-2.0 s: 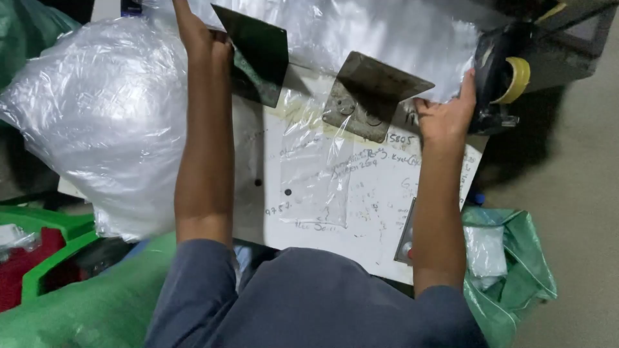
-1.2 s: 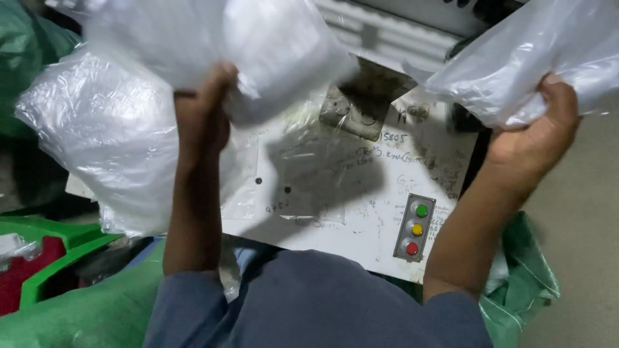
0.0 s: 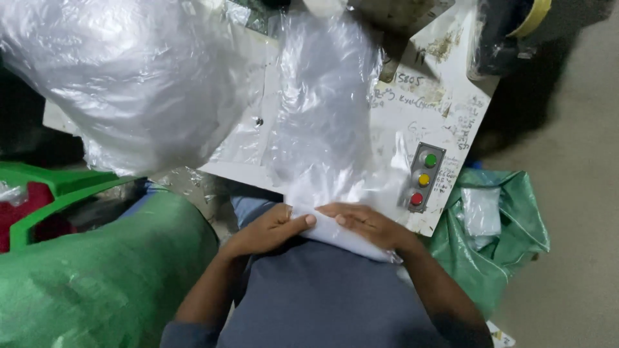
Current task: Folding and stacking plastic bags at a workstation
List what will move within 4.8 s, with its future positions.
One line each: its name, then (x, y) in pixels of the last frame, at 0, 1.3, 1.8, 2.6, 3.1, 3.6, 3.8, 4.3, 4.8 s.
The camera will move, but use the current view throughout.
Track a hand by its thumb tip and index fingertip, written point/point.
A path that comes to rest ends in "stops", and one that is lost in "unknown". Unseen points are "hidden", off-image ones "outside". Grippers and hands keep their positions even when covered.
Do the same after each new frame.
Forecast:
stack of clear plastic bags: (343, 234) (320, 172) (347, 184) (371, 153) (331, 166) (335, 196) (340, 181) (320, 150) (345, 166)
clear plastic packaging sleeve: hidden hidden (242, 127) (254, 119) (289, 144) (312, 152) (313, 143) (318, 146) (345, 166)
left hand: (310, 217)/(291, 243) (346, 174)/(329, 134) (248, 155)/(232, 144) (256, 149)/(248, 152) (283, 143)/(294, 151) (345, 182)/(346, 176) (338, 167)/(336, 162) (406, 220)/(401, 214) (284, 118)/(262, 106)
right hand: (339, 215)/(319, 216) (353, 194)/(357, 173) (384, 202)/(371, 191) (381, 168)/(398, 144) (335, 174)/(344, 167) (338, 196)/(336, 178) (350, 175)/(342, 157) (367, 178)/(376, 155) (416, 153)/(424, 143)

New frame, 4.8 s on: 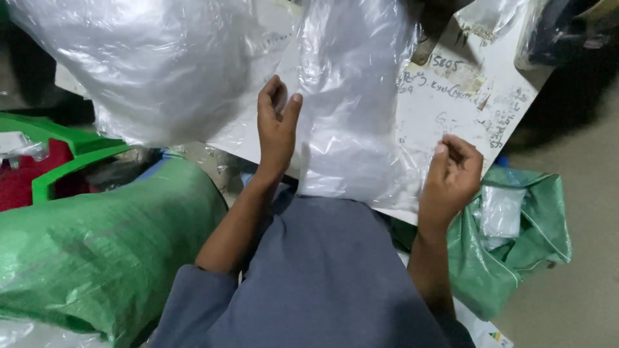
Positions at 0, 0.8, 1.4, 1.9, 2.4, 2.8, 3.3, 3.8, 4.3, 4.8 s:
stack of clear plastic bags: (353, 172) (353, 172) (353, 172) (353, 172) (353, 172) (363, 162) (372, 153) (363, 172) (368, 172) hidden
stack of clear plastic bags: (353, 68) (355, 190) (342, 199) (349, 232) (346, 191) (358, 155) (477, 124) (368, 138) (372, 147) (367, 176)
clear plastic packaging sleeve: (353, 172) (353, 172) (353, 172) (353, 172) (353, 172) (360, 161) (367, 151) hidden hidden hidden
left hand: (298, 96)/(277, 80) (318, 232)/(316, 234) (323, 245)/(320, 232) (329, 229)/(295, 235) (319, 173)/(300, 135) (341, 158)/(324, 128) (340, 160)/(339, 161) (360, 141)/(362, 108) (355, 158)/(362, 126) (308, 185)/(334, 171)
right hand: (441, 147)/(452, 138) (381, 221)/(382, 193) (384, 136)/(386, 134) (356, 214)/(330, 197) (375, 218)/(363, 186) (354, 184)/(365, 156) (455, 153)/(481, 134) (381, 147)/(414, 114) (370, 142)/(392, 144) (349, 189)/(362, 168)

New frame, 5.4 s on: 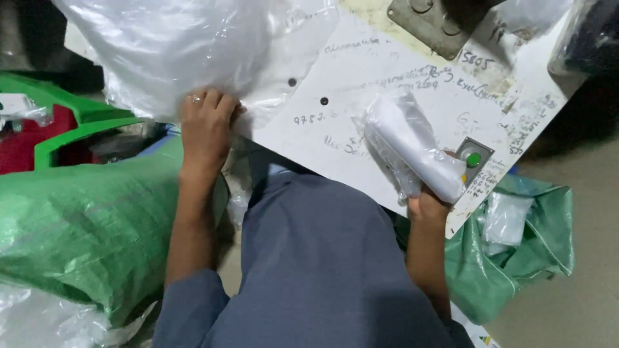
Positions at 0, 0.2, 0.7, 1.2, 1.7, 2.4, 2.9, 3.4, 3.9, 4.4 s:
stack of clear plastic bags: (414, 147) (419, 143) (368, 163) (409, 151) (394, 99) (401, 118) (369, 150) (377, 145) (359, 139) (388, 164)
clear plastic packaging sleeve: (266, 87) (291, 99) (340, 100) (362, 82) (388, 96) (397, 116) (365, 147) (369, 143) (348, 137) (371, 159)
left hand: (244, 106)/(232, 110) (302, 142)/(273, 118) (371, 124)/(365, 128) (401, 134)/(402, 126) (441, 171)/(440, 161) (388, 140)/(379, 113) (372, 130)/(381, 115) (373, 123)/(376, 116) (365, 102)/(369, 90) (381, 128)/(375, 113)
right hand: (379, 188)/(390, 165) (384, 186)/(396, 162) (375, 171)/(390, 146) (410, 170)/(417, 164) (414, 147)/(403, 138) (455, 95)/(473, 74) (387, 142)/(425, 90) (373, 139)/(412, 97) (344, 154)/(360, 126) (399, 134)/(408, 133)

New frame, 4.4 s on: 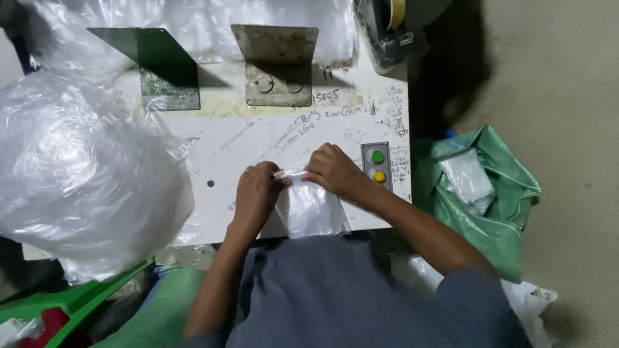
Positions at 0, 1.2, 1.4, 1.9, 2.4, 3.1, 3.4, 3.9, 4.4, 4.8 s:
stack of clear plastic bags: (309, 203) (282, 171) (286, 167) (322, 197) (342, 191) hidden hidden hidden hidden hidden
clear plastic packaging sleeve: (309, 203) (285, 164) (286, 161) (314, 192) (326, 192) (475, 212) hidden hidden hidden hidden
green woven sack: (479, 198) (479, 198) (479, 198) (479, 198) (479, 198) (471, 195) (474, 188) (456, 201) (358, 228) (358, 228)
left hand: (287, 181)/(277, 174) (305, 196)/(302, 201) (317, 195)/(311, 198) (306, 179)/(295, 180) (314, 188)/(305, 169) (303, 184)/(301, 174) (299, 184)/(297, 175) (302, 175)/(302, 164) (262, 158)/(260, 148) (44, 62)/(105, 72)
right hand: (301, 179)/(310, 173) (408, 70)/(410, 85) (366, 128)/(361, 144) (325, 178)/(342, 186) (350, 183)/(362, 170) (432, 203)/(441, 202) (432, 196)/(432, 201) (413, 225)/(407, 217) (400, 136)/(403, 129) (360, 47)/(355, 56)

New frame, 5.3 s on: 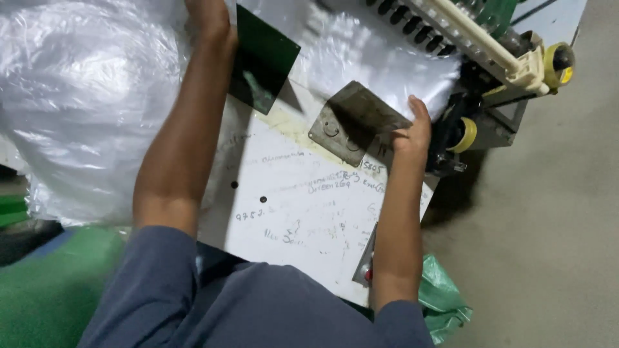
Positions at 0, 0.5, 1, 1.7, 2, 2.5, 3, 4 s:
stack of clear plastic bags: (387, 72) (515, 134) (312, 274) (301, 269) (321, 229) (307, 229) (351, 221) (327, 233)
stack of clear plastic bags: (260, 97) (309, 193) (304, 184) stops
right hand: (413, 100)/(410, 101) (515, 175)/(534, 143) (389, 341)/(361, 319) (315, 261)/(299, 256) (337, 246)/(342, 229) (316, 265)/(321, 221) (341, 233)/(343, 225) (316, 243)/(328, 234)

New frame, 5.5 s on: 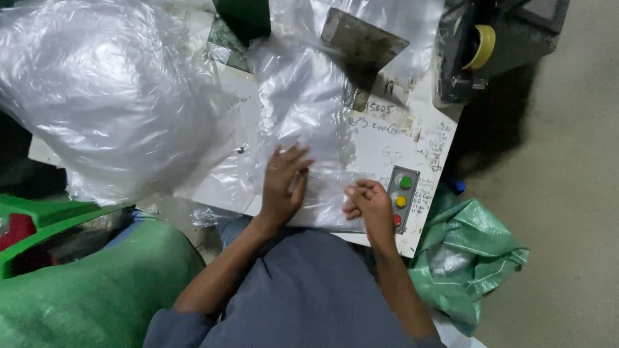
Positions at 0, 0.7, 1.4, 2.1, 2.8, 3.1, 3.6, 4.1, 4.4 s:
stack of clear plastic bags: (327, 201) (327, 201) (327, 201) (274, 187) (313, 198) (328, 203) (310, 190) (308, 187) (305, 192)
stack of clear plastic bags: (302, 102) (324, 129) (311, 237) (343, 192) (309, 173) (385, 151) (314, 158) (307, 164) (308, 168)
clear plastic packaging sleeve: (327, 201) (327, 201) (327, 201) (262, 173) (310, 195) (328, 203) (310, 190) hidden hidden
left hand: (308, 173)/(312, 159) (321, 188)/(297, 182) (294, 245)/(289, 200) (265, 173)/(263, 170) (302, 160)/(300, 154) (307, 204)/(302, 181) (303, 176)/(297, 158) (309, 177)/(299, 147) (301, 178)/(283, 146)
right hand: (350, 191)/(357, 180) (404, 168)/(376, 144) (321, 225)/(306, 219) (357, 191)/(341, 187) (313, 204)/(331, 178) (378, 175)/(396, 165) (315, 179)/(328, 165) (330, 153)/(349, 138) (314, 177)/(334, 169)

